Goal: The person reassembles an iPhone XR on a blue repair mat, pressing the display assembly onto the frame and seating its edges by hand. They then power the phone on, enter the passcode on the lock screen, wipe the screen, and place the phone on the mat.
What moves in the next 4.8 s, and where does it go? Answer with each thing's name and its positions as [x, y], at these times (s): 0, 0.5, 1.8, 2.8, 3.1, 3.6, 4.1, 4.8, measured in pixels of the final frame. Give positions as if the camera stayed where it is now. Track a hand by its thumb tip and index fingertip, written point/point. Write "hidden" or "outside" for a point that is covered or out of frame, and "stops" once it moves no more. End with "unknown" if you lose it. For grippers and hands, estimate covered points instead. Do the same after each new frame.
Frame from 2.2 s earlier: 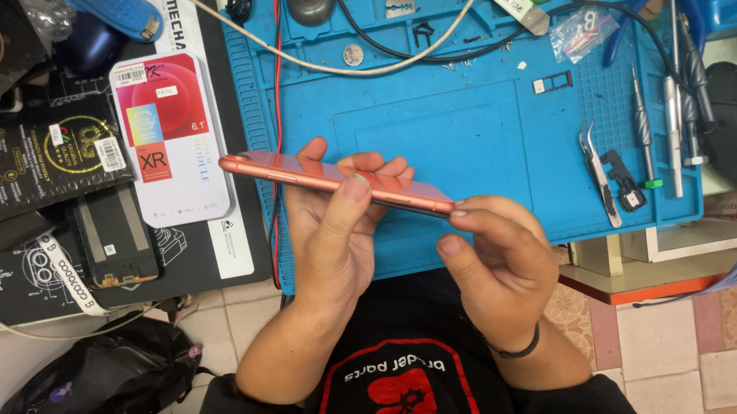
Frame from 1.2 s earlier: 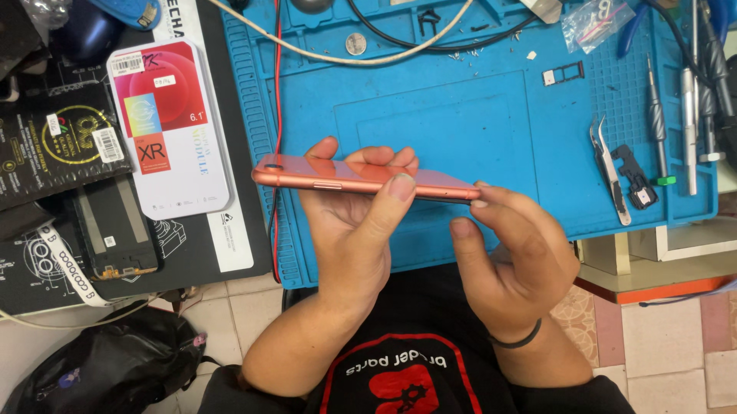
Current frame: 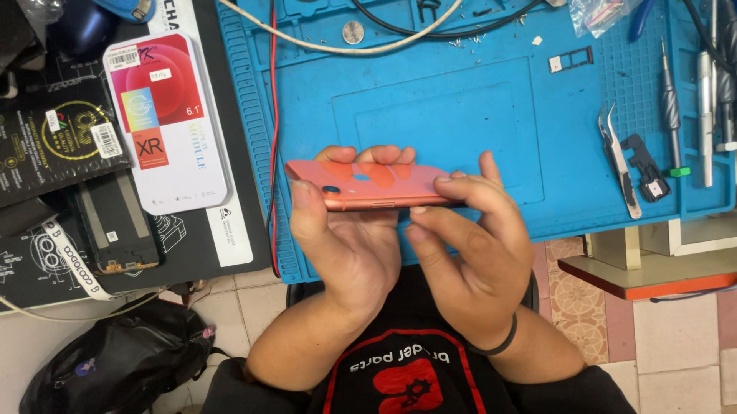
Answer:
coral iPhone XR: [378, 185] [372, 181] [403, 170] [389, 166] [390, 166] [346, 169] [419, 158] [399, 169]
left hand: [288, 185]/[348, 153] [289, 179]/[346, 157] [424, 257]/[390, 128] [423, 243]/[350, 115] [426, 241]/[354, 113] [404, 234]/[328, 126] [358, 220]/[346, 166] [412, 194]/[370, 149]
right hand: [410, 227]/[425, 212] [399, 225]/[401, 205] [427, 190]/[426, 107] [436, 261]/[406, 156] [440, 259]/[411, 156] [414, 263]/[408, 133] [477, 155]/[493, 25] [458, 194]/[485, 159]

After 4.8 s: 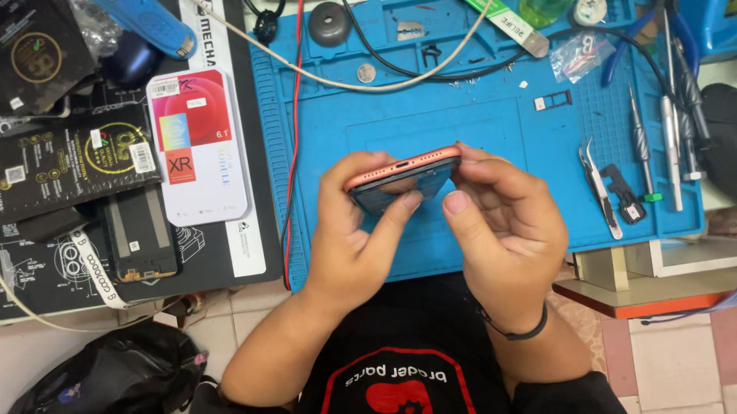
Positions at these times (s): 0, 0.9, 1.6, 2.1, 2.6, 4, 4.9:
coral iPhone XR: [403, 182] [439, 187] [380, 191] [361, 192] [354, 191] [436, 179] [452, 233]
left hand: [414, 205]/[379, 163] [469, 198]/[434, 188] [383, 176]/[329, 192] [350, 179]/[292, 194] [337, 172]/[282, 193] [436, 230]/[383, 145] [418, 278]/[444, 162]
right hand: [454, 204]/[477, 174] [457, 206]/[462, 190] [418, 199]/[429, 189] [415, 199]/[423, 193] [419, 199]/[425, 193] [439, 197]/[447, 124] [483, 290]/[466, 188]

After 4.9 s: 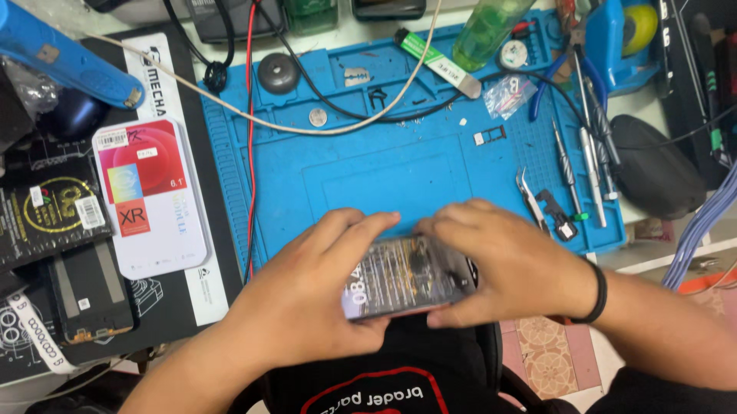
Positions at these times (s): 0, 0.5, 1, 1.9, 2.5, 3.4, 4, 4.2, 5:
coral iPhone XR: [408, 276] [390, 230] [367, 245] [375, 289] [374, 291] [379, 301] [386, 308] [390, 306] [379, 295]
left hand: [380, 322]/[394, 217] [387, 266]/[292, 156] [377, 293]/[344, 194] [381, 342]/[330, 218] [390, 362]/[319, 236] [394, 377]/[335, 265] [401, 379]/[352, 275] [403, 377]/[357, 276] [395, 365]/[338, 254]
right hand: [440, 325]/[418, 230] [428, 298]/[403, 222] [401, 305]/[398, 218] [403, 342]/[392, 272] [409, 351]/[390, 282] [415, 366]/[397, 301] [416, 370]/[403, 308] [418, 371]/[405, 310] [411, 360]/[392, 297]

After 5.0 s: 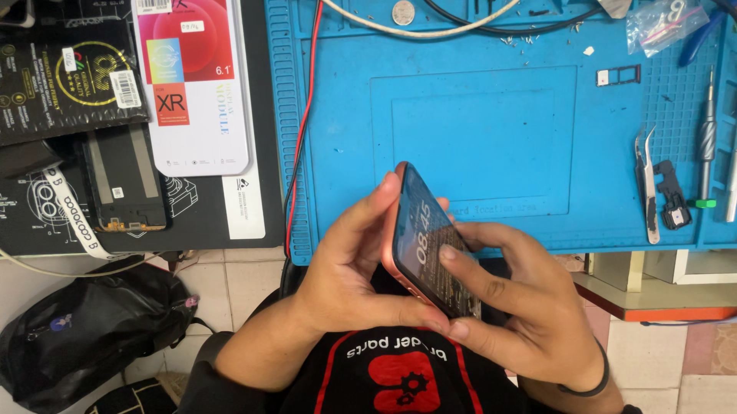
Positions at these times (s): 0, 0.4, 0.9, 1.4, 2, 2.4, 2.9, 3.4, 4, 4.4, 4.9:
coral iPhone XR: [431, 248] [413, 233] [385, 194] [370, 195] [410, 228] [401, 235] [369, 192] [375, 158] [489, 234] [472, 238] [432, 217]
left hand: [434, 330]/[394, 190] [422, 310]/[366, 170] [405, 242]/[344, 140] [369, 198]/[365, 164] [392, 230]/[394, 193] [389, 228]/[395, 182] [353, 180]/[364, 154] [354, 164]/[343, 125] [447, 240]/[459, 189] [443, 249]/[446, 207] [442, 219]/[435, 163]
right hand: [452, 327]/[446, 254] [435, 315]/[427, 240] [401, 258]/[397, 197] [393, 256]/[385, 208] [452, 268]/[457, 258] [451, 286]/[449, 287] [439, 280]/[458, 284] [452, 240]/[452, 211] [464, 247]/[496, 204] [503, 260]/[533, 232] [476, 230]/[489, 216]

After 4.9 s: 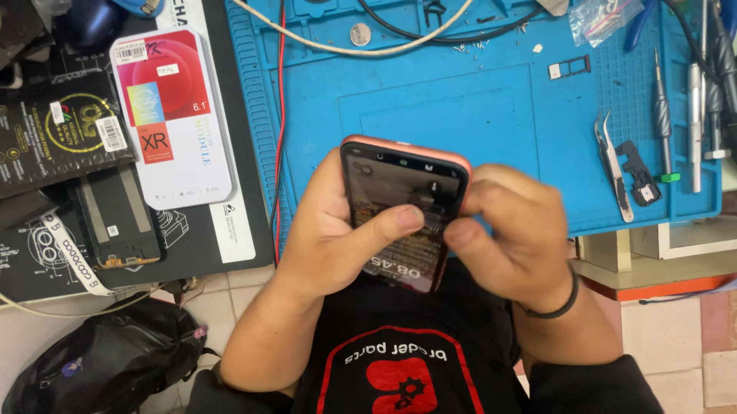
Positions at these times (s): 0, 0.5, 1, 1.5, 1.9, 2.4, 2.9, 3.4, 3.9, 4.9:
coral iPhone XR: [403, 213] [400, 233] [382, 225] [383, 221] [385, 224] [384, 229] [382, 227] [354, 200] [372, 180] [413, 201]
left hand: [413, 214]/[401, 163] [409, 227]/[394, 176] [385, 207]/[376, 166] [389, 206]/[378, 165] [391, 210]/[382, 168] [392, 213]/[380, 173] [414, 230]/[379, 170] [371, 192]/[342, 141] [366, 189]/[349, 156] [405, 222]/[396, 188]
right hand: [441, 219]/[456, 206] [436, 232]/[457, 241] [425, 239]/[449, 246] [421, 242]/[451, 251] [423, 244]/[444, 253] [424, 249]/[448, 259] [425, 257]/[447, 265] [419, 270]/[442, 272] [435, 235]/[458, 166] [411, 209]/[433, 164]

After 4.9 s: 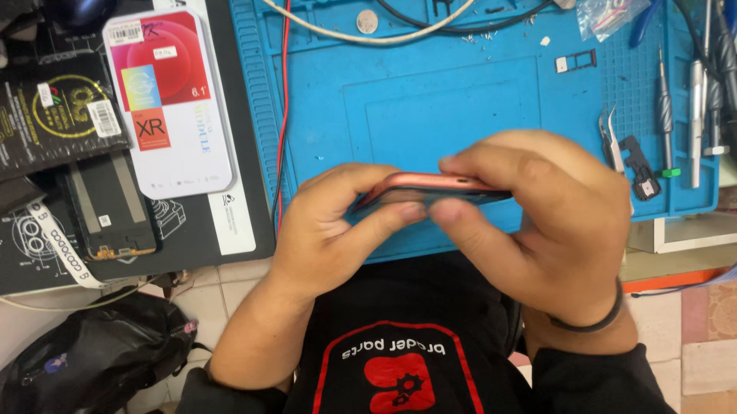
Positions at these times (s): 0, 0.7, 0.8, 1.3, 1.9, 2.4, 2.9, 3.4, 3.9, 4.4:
coral iPhone XR: [428, 191] [359, 181] [358, 194] [357, 200] [377, 227] [401, 212] [409, 211] [409, 209] [342, 159] [338, 167]
left hand: [418, 212]/[408, 178] [338, 149]/[301, 111] [344, 165]/[305, 115] [359, 180]/[318, 122] [371, 191]/[340, 135] [407, 233]/[381, 193] [385, 217]/[387, 183] [388, 221]/[385, 168] [345, 175]/[346, 131] [326, 174]/[320, 133]
right hand: [429, 198]/[456, 152] [423, 264]/[426, 233] [427, 280]/[435, 260] [403, 260]/[439, 264] [412, 244]/[454, 256] [424, 234]/[452, 185] [433, 220]/[459, 189] [424, 222]/[454, 187] [390, 215]/[417, 184] [389, 257]/[434, 245]

